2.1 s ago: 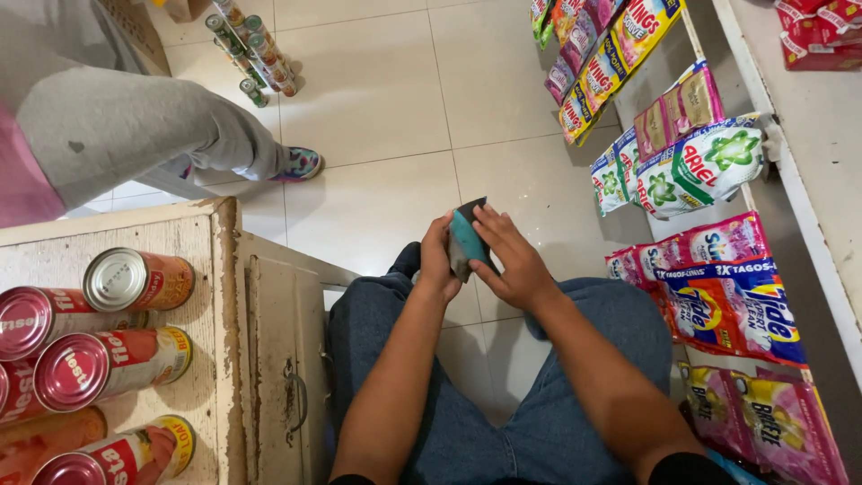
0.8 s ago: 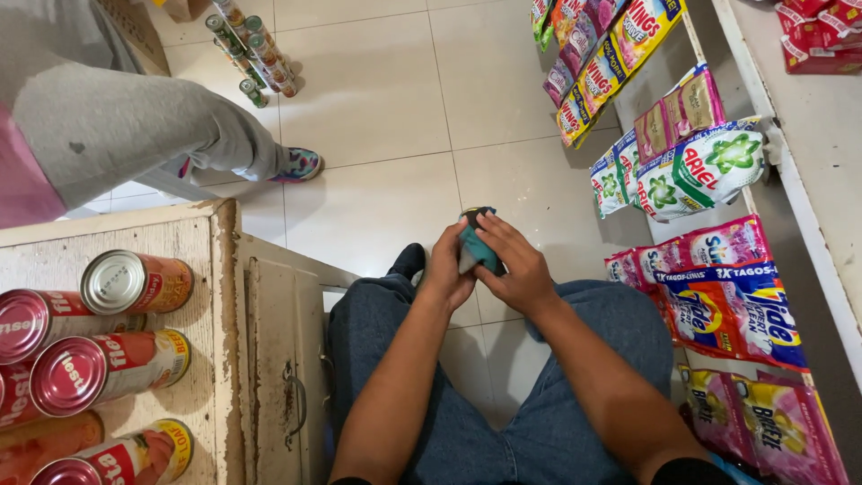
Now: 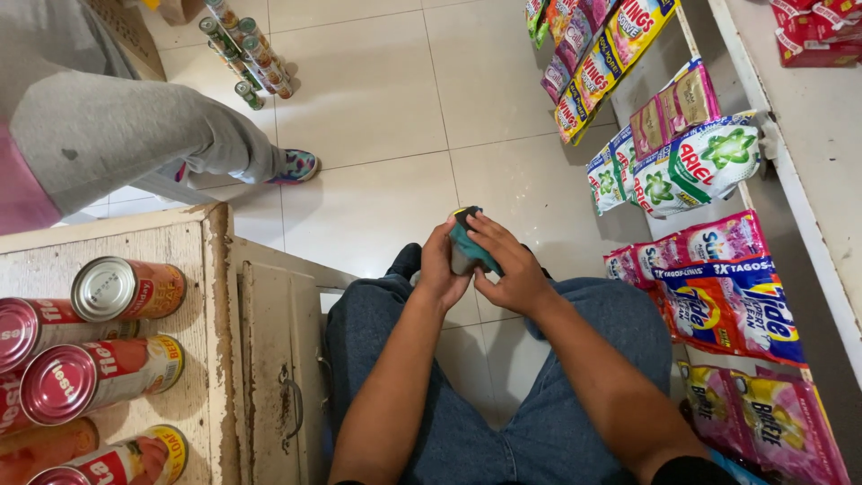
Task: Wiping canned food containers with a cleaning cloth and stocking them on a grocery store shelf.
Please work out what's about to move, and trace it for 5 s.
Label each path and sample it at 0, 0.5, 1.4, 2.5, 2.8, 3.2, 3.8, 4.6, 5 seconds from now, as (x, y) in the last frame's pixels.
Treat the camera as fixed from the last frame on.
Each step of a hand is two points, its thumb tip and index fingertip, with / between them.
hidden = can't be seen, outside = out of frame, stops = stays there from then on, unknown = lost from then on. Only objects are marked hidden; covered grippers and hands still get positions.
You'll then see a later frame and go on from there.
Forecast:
teal, gray and black cleaning cloth: (467, 244) (474, 242) (479, 239) (490, 241) stops
yellow Argentina corned beef can: (462, 236) (469, 236) (472, 236) (469, 260) (469, 261) (469, 259) stops
left hand: (449, 219)/(475, 212) (455, 214)/(485, 209) (455, 216)/(486, 211) (465, 221)/(481, 226) (472, 224)/(476, 221) (466, 221)/(467, 213) (475, 225)/(476, 230) stops
right hand: (477, 267)/(468, 231) (482, 259)/(477, 229) (486, 256)/(482, 227) (484, 245)/(491, 222) (480, 250)/(485, 220) (477, 251)/(492, 222) (479, 255)/(488, 221) (480, 261)/(484, 226) (478, 254)/(496, 227)

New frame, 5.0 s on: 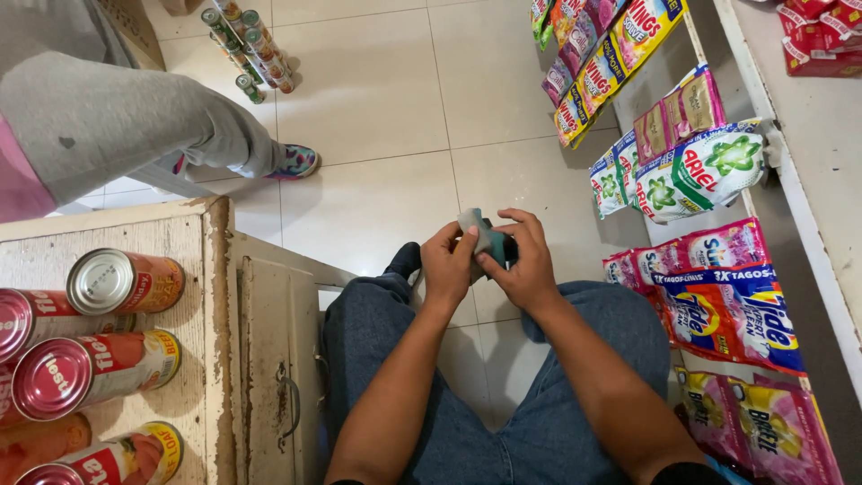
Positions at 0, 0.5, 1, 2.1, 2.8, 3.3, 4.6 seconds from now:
teal, gray and black cleaning cloth: (488, 240) (490, 239) (488, 236) (461, 234) (465, 236) (470, 240) (494, 251)
yellow Argentina corned beef can: (470, 256) (464, 252) (465, 250) (454, 230) (461, 230) stops
left hand: (473, 229)/(476, 236) (473, 227)/(476, 221) (477, 230)/(478, 230) (453, 223)/(453, 207) (455, 222)/(459, 208) (446, 221)/(461, 214) (452, 224)/(455, 211)
right hand: (478, 256)/(497, 230) (477, 259)/(500, 237) (480, 267)/(485, 226) (468, 265)/(470, 222) (470, 262)/(474, 223) (492, 250)/(478, 224) (481, 259)/(499, 251)

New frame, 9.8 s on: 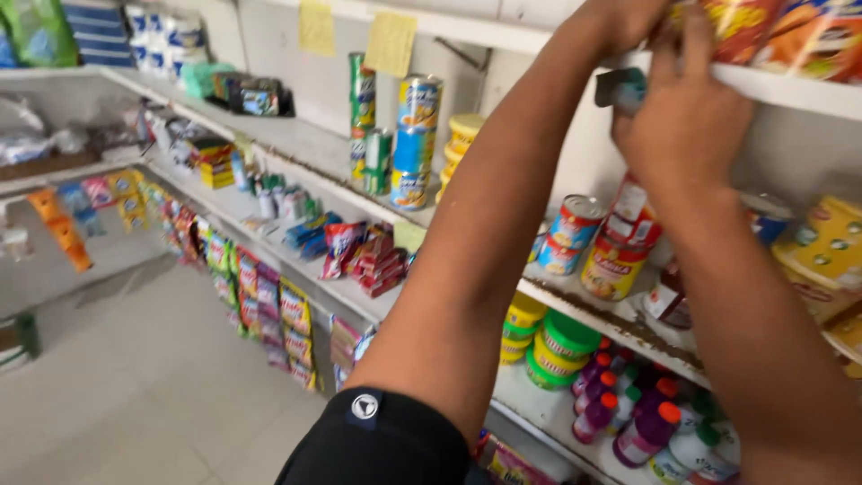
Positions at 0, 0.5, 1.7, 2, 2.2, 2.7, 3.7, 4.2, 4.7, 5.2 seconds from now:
teal, gray and black cleaning cloth: (621, 89) (652, 229) outside outside outside outside outside outside outside outside
right hand: (632, 111)/(669, 38) (635, 247)/(668, 211) outside outside outside outside outside outside outside outside

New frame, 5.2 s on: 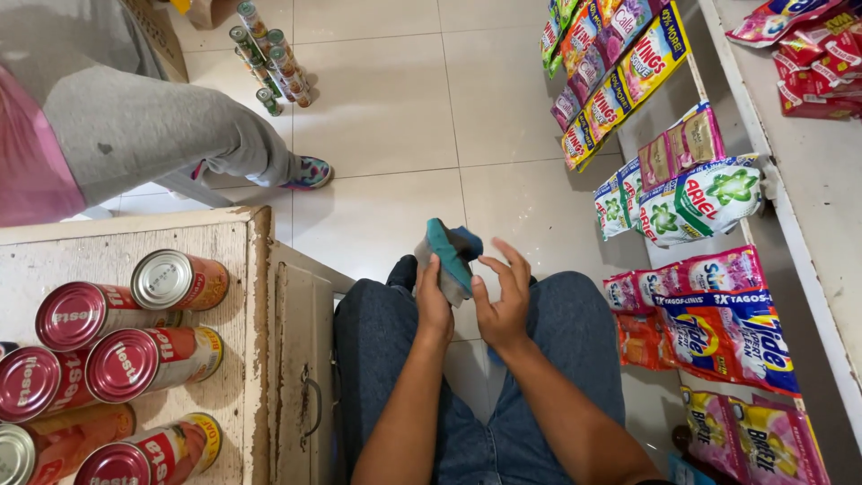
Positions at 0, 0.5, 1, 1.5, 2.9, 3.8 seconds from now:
teal, gray and black cleaning cloth: (450, 256) (466, 254) (453, 254) (488, 261) (468, 260) (453, 263)
small orange Argentina can: hidden (455, 265) (437, 264) (464, 288) (455, 293) (446, 256)
left hand: (432, 257)/(442, 242) (451, 262)/(467, 254) (422, 254)/(446, 240) (457, 266)/(475, 248) (448, 273)/(462, 270) (438, 259)/(453, 248)
right hand: (474, 278)/(480, 258) (462, 286)/(469, 245) (461, 297)/(454, 279) (474, 280)/(481, 242) (463, 291)/(464, 252) (465, 292)/(457, 272)

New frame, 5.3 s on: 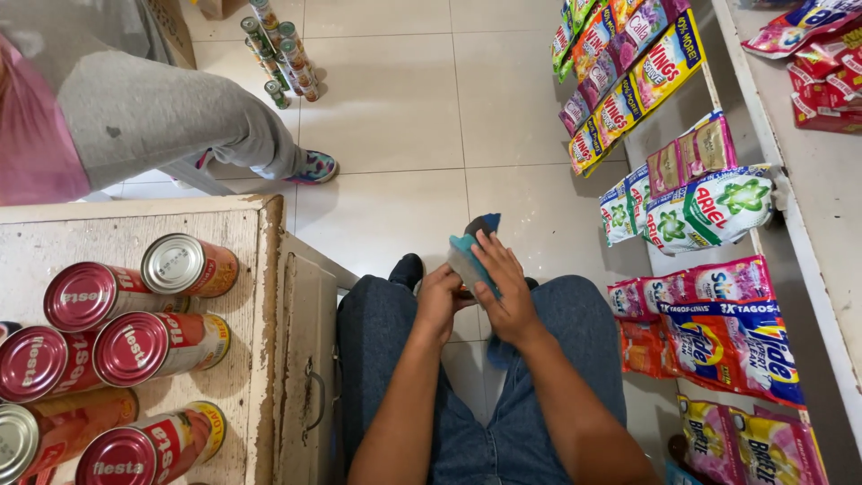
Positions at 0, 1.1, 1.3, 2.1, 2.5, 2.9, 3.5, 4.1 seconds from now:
left hand: (458, 273)/(471, 262) (446, 268)/(462, 263) (443, 266)/(461, 261) (443, 265)/(460, 255) (454, 267)/(464, 256) (439, 248)/(463, 247) (457, 255)/(468, 255) (440, 252)/(459, 248)
right hand: (476, 282)/(473, 246) (474, 288)/(466, 256) (474, 291)/(463, 267) (470, 291)/(467, 255) (472, 287)/(471, 251) (465, 287)/(471, 247) (465, 286)/(471, 246) (465, 292)/(465, 257)

